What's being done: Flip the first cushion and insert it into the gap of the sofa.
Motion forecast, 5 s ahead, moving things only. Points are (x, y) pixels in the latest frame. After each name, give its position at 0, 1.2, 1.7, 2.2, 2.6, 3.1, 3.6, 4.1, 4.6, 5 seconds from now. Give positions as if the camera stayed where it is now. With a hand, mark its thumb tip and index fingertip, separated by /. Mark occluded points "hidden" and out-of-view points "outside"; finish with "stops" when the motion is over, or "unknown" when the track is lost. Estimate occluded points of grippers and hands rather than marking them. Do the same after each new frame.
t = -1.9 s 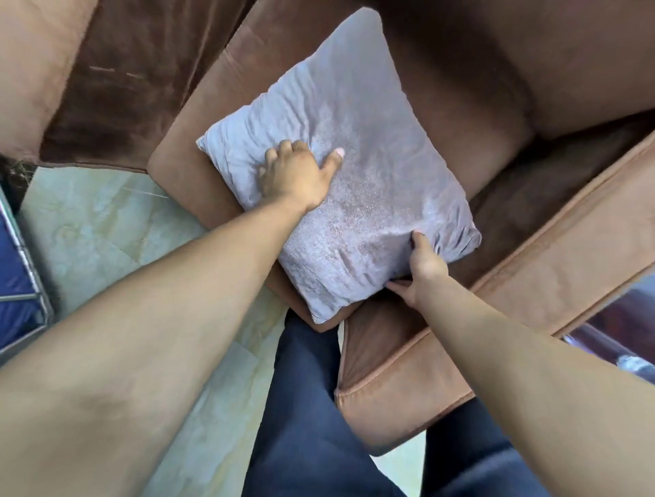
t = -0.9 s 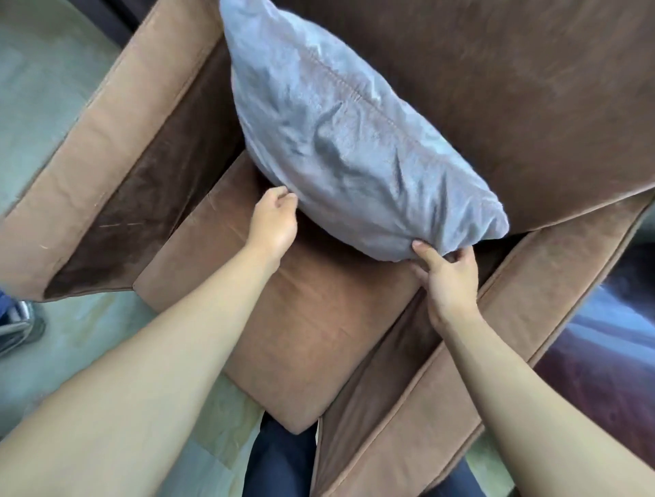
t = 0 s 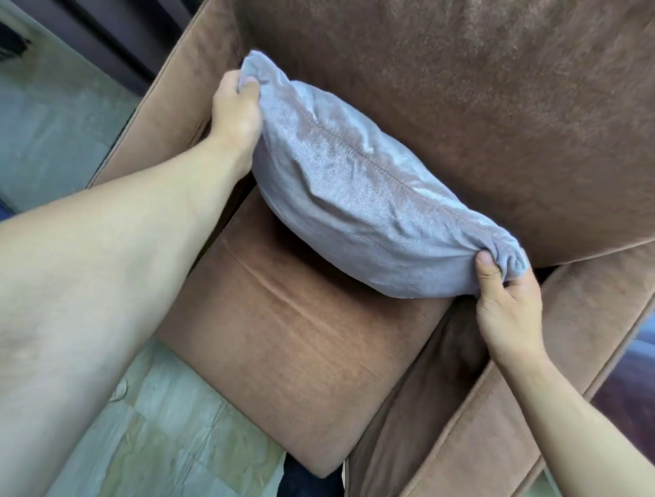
wrinkled gray velvet cushion: (368, 195) (348, 194) (356, 200) (365, 206) (365, 206) (352, 214) (352, 208) (367, 209) (358, 206) (359, 202)
left hand: (251, 84)/(263, 84) (516, 264)/(502, 261) unknown
right hand: (480, 251)/(479, 235) (421, 311)/(422, 298) unknown

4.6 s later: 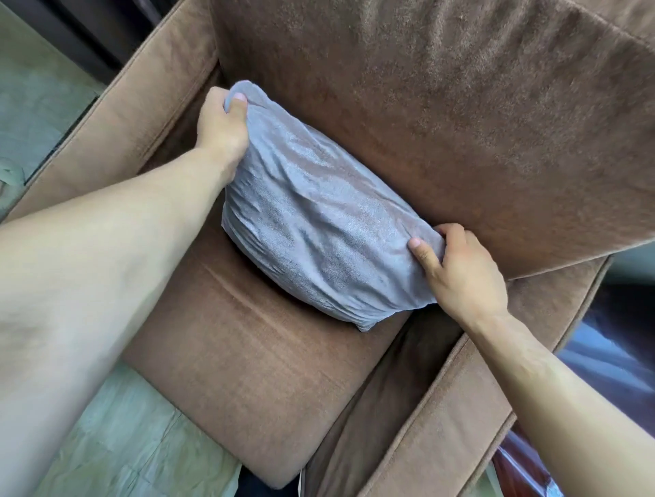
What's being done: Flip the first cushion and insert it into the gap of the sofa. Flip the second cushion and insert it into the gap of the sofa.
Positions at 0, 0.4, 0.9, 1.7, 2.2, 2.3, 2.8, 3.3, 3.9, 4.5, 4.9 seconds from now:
wrinkled gray velvet cushion: (327, 215) (329, 212) (323, 196) (323, 196) (323, 196) (323, 196) hidden hidden hidden hidden hidden
left hand: (237, 98)/(246, 108) (233, 84)/(240, 90) (274, 272)/(253, 256) outside outside outside outside outside outside outside outside
right hand: (416, 237)/(436, 244) (455, 231)/(459, 266) (440, 333)/(460, 318) outside outside outside outside outside outside outside outside

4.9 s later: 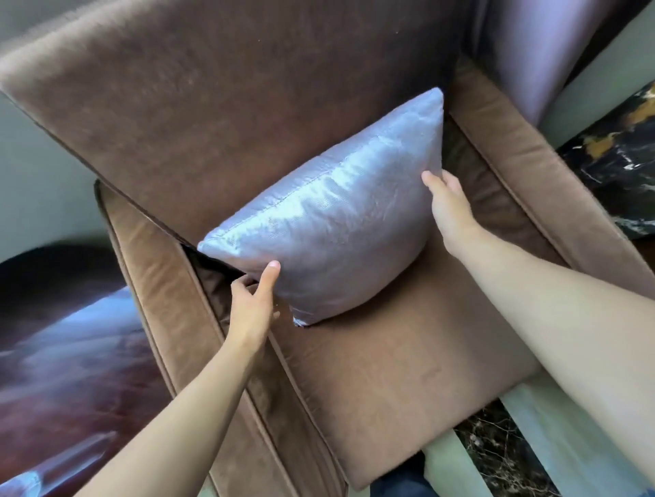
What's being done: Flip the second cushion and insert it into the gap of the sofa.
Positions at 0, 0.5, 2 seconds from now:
left hand: (273, 258)/(254, 261) (238, 237)/(236, 238) (273, 328)/(280, 304)
right hand: (422, 173)/(426, 169) (427, 106)/(424, 116) (393, 179)/(397, 158)

